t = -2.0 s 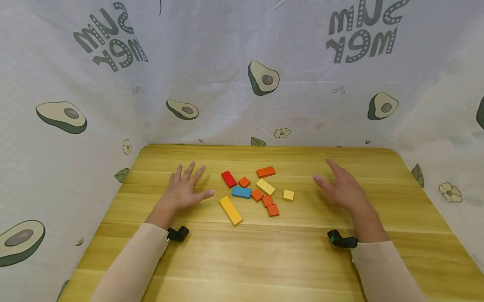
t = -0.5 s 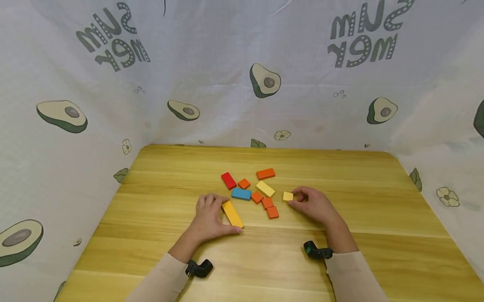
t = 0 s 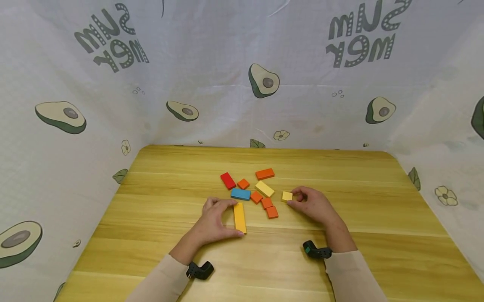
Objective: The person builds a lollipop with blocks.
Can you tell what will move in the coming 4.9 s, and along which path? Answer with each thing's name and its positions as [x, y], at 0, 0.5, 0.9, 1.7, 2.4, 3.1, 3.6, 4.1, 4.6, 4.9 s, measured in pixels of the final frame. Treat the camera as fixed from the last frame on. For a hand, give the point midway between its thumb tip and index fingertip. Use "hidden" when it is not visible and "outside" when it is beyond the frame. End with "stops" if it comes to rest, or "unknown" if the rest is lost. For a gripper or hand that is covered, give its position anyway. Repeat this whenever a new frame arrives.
long yellow block: [240, 218] [249, 226] [250, 228] [251, 228] [251, 231] stops
small pale yellow square block: [287, 196] [287, 196] [287, 196] [286, 194] [264, 200] [253, 208] [251, 209] stops
left hand: [250, 220] [261, 229] [261, 228] [261, 229] [262, 233] [262, 236] stops
right hand: [299, 200] [299, 200] [299, 199] [298, 198] [275, 204] [264, 212] stops

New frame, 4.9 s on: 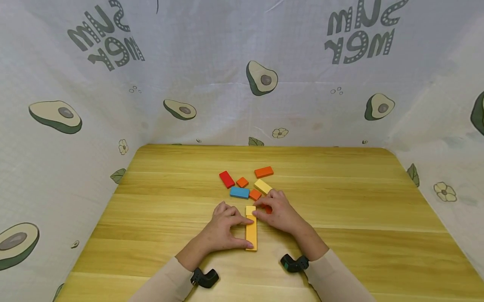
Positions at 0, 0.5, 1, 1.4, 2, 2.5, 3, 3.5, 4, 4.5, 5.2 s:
blue rectangular block: [240, 192] [240, 192] [240, 192] [240, 192] [240, 192] [240, 191] [240, 193] [243, 200] [246, 200] [248, 201] [251, 202]

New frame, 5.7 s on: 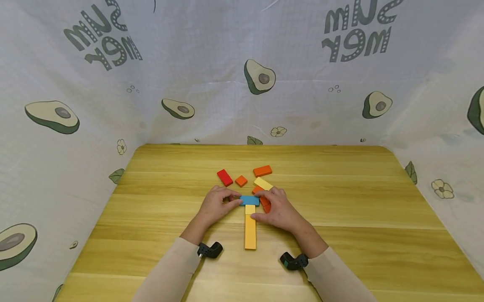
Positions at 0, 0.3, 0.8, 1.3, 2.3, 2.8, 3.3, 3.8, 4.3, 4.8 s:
small orange square block: [268, 209] [268, 209] [268, 209] [268, 209] [268, 209] [268, 209] [269, 209] [271, 212] [268, 211] [258, 192]
left hand: [250, 200] [250, 200] [251, 201] [253, 202] [262, 207] stops
right hand: [261, 208] [261, 208] [261, 208] [261, 207] [278, 201] [278, 201] [280, 212] [281, 214] [280, 216] [269, 198]

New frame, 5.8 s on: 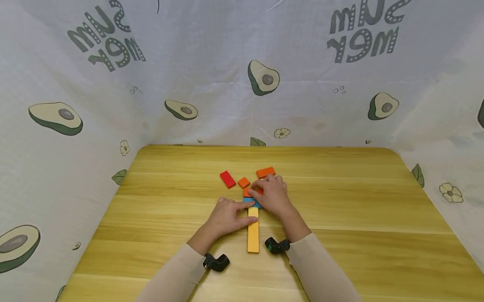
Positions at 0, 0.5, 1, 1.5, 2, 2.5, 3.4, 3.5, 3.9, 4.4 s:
right hand: [258, 192] [258, 193] [262, 189] [272, 189] [272, 189] [274, 190] [271, 191] [270, 191] stops

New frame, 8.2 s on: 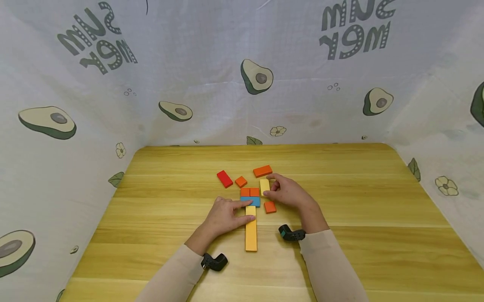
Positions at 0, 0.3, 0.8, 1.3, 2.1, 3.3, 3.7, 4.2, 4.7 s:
red rectangular block: [225, 179] [225, 179] [225, 179] [225, 179] [225, 179] [225, 180] [228, 187] [231, 196] [233, 198]
left hand: [263, 210] [264, 210] [263, 210] [263, 210] [261, 208] [235, 180] [238, 189] [242, 197] [241, 198]

